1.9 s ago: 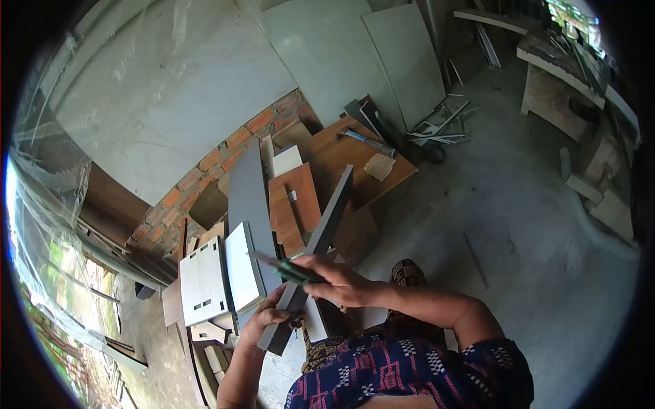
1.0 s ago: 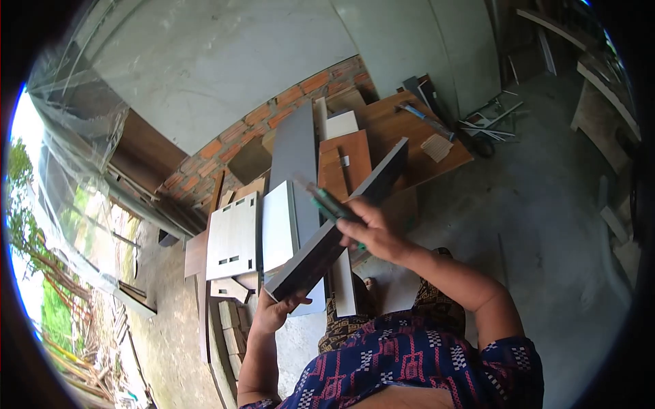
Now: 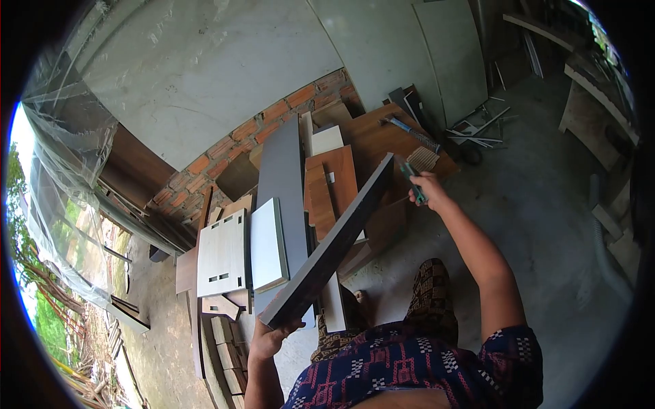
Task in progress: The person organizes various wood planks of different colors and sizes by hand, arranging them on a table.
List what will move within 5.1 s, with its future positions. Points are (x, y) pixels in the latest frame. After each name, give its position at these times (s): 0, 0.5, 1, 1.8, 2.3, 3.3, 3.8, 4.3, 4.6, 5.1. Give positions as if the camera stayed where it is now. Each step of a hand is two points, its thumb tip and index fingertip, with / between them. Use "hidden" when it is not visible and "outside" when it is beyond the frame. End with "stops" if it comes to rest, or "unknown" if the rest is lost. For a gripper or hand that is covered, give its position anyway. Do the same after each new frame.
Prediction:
green utility knife: (412, 180) (427, 259) (408, 287) (407, 289) (406, 290) (404, 289) (408, 287) (408, 285) stops
scuffed dark gray plank: (334, 243) (328, 254) (295, 252) (205, 272) (211, 268) stops
left hand: (296, 329)/(288, 294) (294, 323)/(288, 291) (236, 304)/(254, 289) (192, 318)/(198, 307) (201, 320)/(206, 312) (206, 326)/(202, 331) (230, 305)/(234, 306) (253, 291)/(266, 298) (315, 262)/(297, 246) (333, 230)/(313, 211)
right hand: (412, 176)/(412, 180) (429, 255)/(427, 261) (407, 288)/(409, 287) (406, 291)/(408, 289) (405, 291)/(407, 290) (404, 290)/(407, 290) (407, 288)/(410, 287) stops

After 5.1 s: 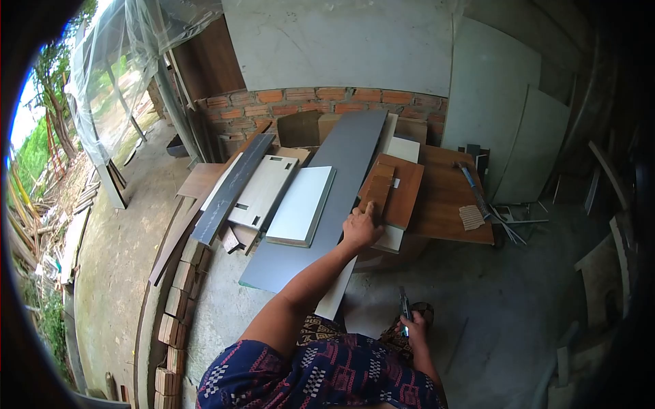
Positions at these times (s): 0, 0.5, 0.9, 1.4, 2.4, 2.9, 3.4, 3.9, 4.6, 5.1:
short narrow brown wood strip: (378, 190) (312, 180) (294, 194) (288, 199) stops
reddish-brown board with white label: (397, 191) (397, 191) (397, 191) (397, 191) (396, 186) (364, 175) (269, 188) (263, 190) stops
left hand: (380, 228)/(371, 202) (309, 209)/(303, 194) (295, 228)/(288, 210) (364, 209)/(367, 213) (386, 198)/(384, 199) (324, 183)/(329, 184) (239, 201)/(244, 202) (246, 196)/(232, 194) (273, 209)/(260, 196) (308, 216)/(296, 193)

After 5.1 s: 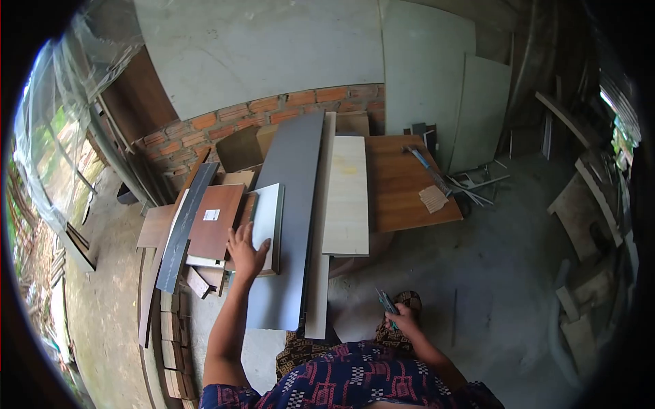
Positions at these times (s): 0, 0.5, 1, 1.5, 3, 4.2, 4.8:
green utility knife: (388, 306) (391, 304) (399, 302) (396, 303) (395, 302) (355, 240) (351, 291)
cream plank with yellow stain: (347, 194) (347, 194) (347, 191) (324, 180) (183, 228) stops
smooth dark gray plank: hidden hidden hidden (346, 195) (346, 195) (346, 195) (344, 233)
left hand: (267, 244)/(248, 223) (372, 250)/(346, 214) (370, 241)/(347, 210) (317, 211)/(320, 205) (182, 292)/(171, 262) (319, 319)/(318, 297) (323, 293)/(341, 298)
right hand: (386, 314)/(388, 312) (389, 314)/(392, 311) (398, 310)/(398, 308) (395, 308)/(396, 307) (394, 304)/(396, 303) (354, 246)/(351, 243) (356, 302)/(344, 296)

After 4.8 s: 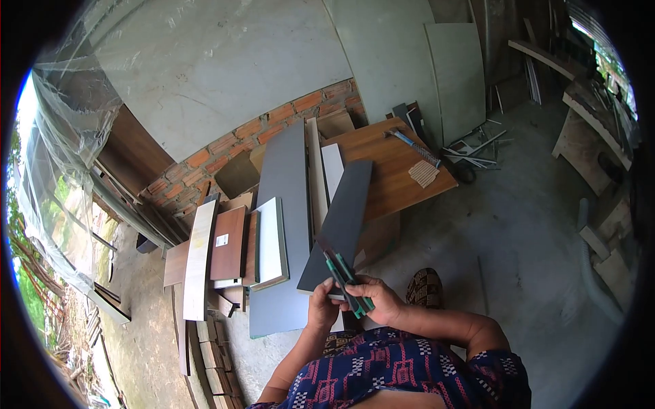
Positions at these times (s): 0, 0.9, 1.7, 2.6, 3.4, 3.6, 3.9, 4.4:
green utility knife: (344, 276) (343, 278) (388, 215) (329, 243) (328, 241) (288, 238) (276, 260) (302, 266)
smooth dark gray plank: (340, 227) (341, 241) (312, 244) (313, 225) (322, 256) (289, 249) (226, 263) (217, 266)
left hand: (321, 284)/(340, 286) (319, 331)/(312, 292) (285, 303)/(267, 266) (241, 263)/(264, 258) (272, 318)/(284, 305) (247, 328)/(257, 306) (222, 334)/(227, 316) (215, 322)/(218, 319)
right hand: (350, 286)/(339, 282) (360, 285)/(350, 275) (392, 223)/(389, 218) (342, 256)/(337, 244) (333, 243)/(326, 238) (295, 239)/(287, 234) (282, 261)/(276, 259) (307, 268)/(303, 267)

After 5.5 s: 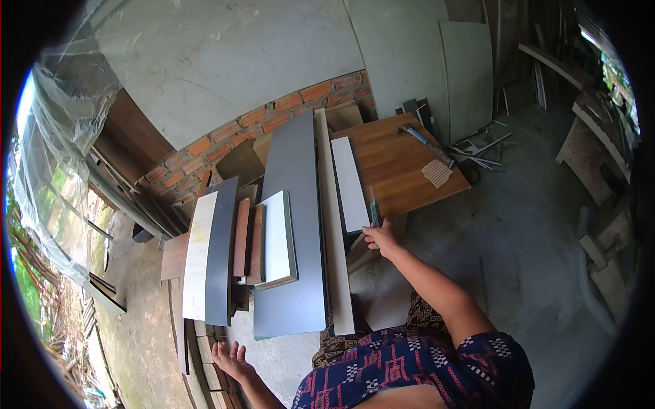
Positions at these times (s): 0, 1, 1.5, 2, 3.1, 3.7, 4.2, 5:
green utility knife: (374, 212) (398, 257) (403, 250) (362, 290) (372, 262) (364, 259) (347, 266) (381, 267)
narrow white plank: (349, 183) (363, 226) (348, 226) (348, 245) (342, 242) (345, 251) (339, 244) (195, 253)
left hand: (216, 347)/(215, 343) (383, 272)/(391, 273) (348, 280)/(339, 254) (346, 303)/(337, 277) (320, 283)/(325, 270) (324, 295)/(330, 292) (310, 305)/(314, 288) (184, 294)/(187, 290)
right hand: (363, 229)/(373, 224) (391, 275)/(392, 269) (405, 266)/(403, 256) (378, 295)/(366, 290) (386, 271)/(375, 264) (369, 262)/(358, 255) (355, 271)/(343, 261) (387, 267)/(380, 264)

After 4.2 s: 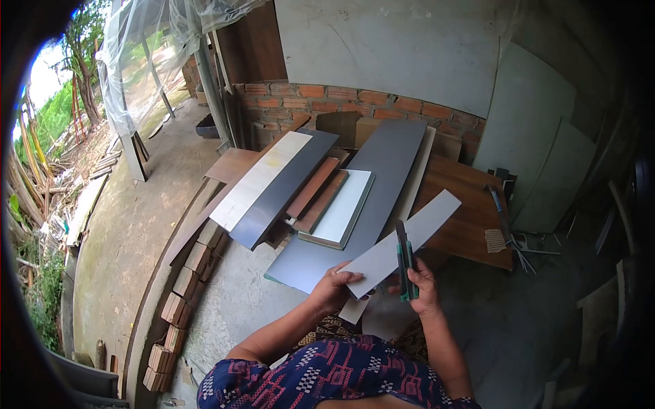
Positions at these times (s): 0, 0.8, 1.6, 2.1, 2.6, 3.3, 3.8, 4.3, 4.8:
green utility knife: (405, 263) (422, 283) (416, 284) (411, 287) (377, 286) (398, 288) (422, 301) (411, 306) (377, 299)
narrow white plank: (401, 243) (268, 173) stops
long narrow beige plank: (404, 204) (404, 204) (404, 204) (404, 204) (404, 204) (409, 219) (416, 236) (402, 239) (377, 239)
left hand: (358, 275)/(364, 264) (234, 198)/(238, 196) (244, 210)/(232, 209) (284, 209)/(257, 159) (333, 379)/outside (382, 262)/(379, 218) (405, 265)/(421, 280) (394, 258)/(408, 274) (349, 258)/(366, 253)
right hand: (410, 270)/(404, 257) (427, 285)/(422, 280) (422, 289)/(417, 283) (406, 295)/(403, 285) (375, 293)/(368, 286) (394, 294)/(389, 283) (424, 309)/(411, 298) (413, 310)/(401, 299) (392, 317)/(387, 297)

